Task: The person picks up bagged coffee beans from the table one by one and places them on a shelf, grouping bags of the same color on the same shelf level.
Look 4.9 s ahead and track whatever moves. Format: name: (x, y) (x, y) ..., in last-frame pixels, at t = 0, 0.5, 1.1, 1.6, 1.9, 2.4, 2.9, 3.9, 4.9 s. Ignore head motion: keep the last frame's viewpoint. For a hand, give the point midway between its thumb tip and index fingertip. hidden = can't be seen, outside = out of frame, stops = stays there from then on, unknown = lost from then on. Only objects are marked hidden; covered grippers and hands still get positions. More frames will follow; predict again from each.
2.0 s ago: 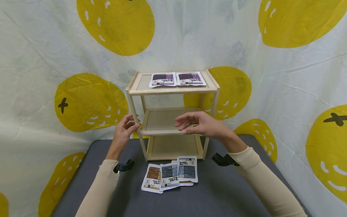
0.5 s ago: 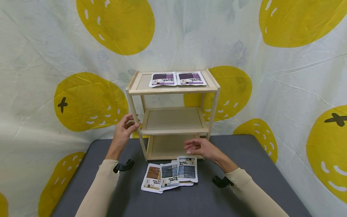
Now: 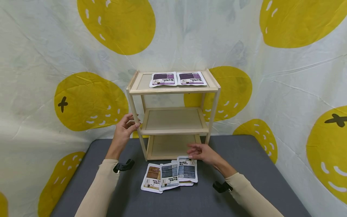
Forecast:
blue and white coffee bag: (187, 169) (187, 169) (187, 169) (186, 170) (186, 170) (188, 167) (184, 166) (182, 168) (183, 164)
right hand: (192, 152) (193, 158) (192, 164) (189, 167) (189, 167) (190, 167) (189, 162) stops

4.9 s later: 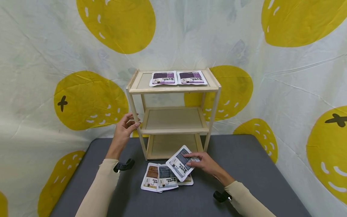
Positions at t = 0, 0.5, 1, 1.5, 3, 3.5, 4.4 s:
blue and white coffee bag: (183, 163) (183, 163) (184, 162) (185, 160) (184, 154) (186, 148) (187, 134)
right hand: (189, 161) (190, 161) (190, 158) (189, 159) (189, 151) (191, 145) (192, 131)

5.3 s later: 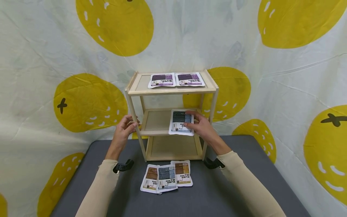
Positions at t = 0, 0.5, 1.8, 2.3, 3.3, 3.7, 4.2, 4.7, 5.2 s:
right hand: (188, 118) (188, 114) (190, 113) (188, 120) (182, 135) (177, 145) (176, 159) (178, 166) (178, 169)

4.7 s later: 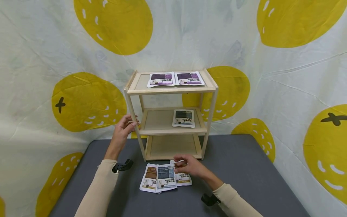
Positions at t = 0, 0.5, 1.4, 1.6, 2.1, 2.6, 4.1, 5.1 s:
blue and white coffee bag: (166, 177) (166, 177) (167, 177) (166, 177) (165, 180) (163, 182) (164, 172) (164, 157)
right hand: (177, 165) (177, 168) (173, 170) (173, 172) (172, 173) (167, 178) (169, 168) (171, 152)

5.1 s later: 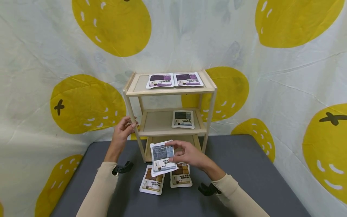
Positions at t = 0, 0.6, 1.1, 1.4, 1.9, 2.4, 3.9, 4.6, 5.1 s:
blue and white coffee bag: (163, 158) (163, 141) (162, 132) (162, 127) (161, 124) (161, 122) stops
right hand: (170, 154) (172, 138) (172, 129) (172, 125) (171, 122) (170, 120) (172, 118) (171, 139) (176, 150)

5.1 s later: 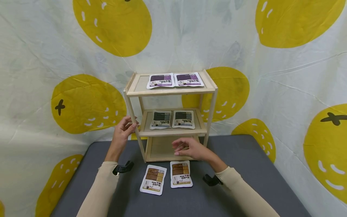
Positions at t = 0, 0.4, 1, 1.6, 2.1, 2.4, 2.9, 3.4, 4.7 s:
orange and white coffee bag: (181, 174) (181, 174) (181, 174) (182, 174) (180, 175) (178, 175) (177, 177) (178, 177) (180, 160)
right hand: (177, 150) (184, 157) (188, 161) (186, 167) (186, 172) (185, 172) (183, 173) (183, 174) (187, 156)

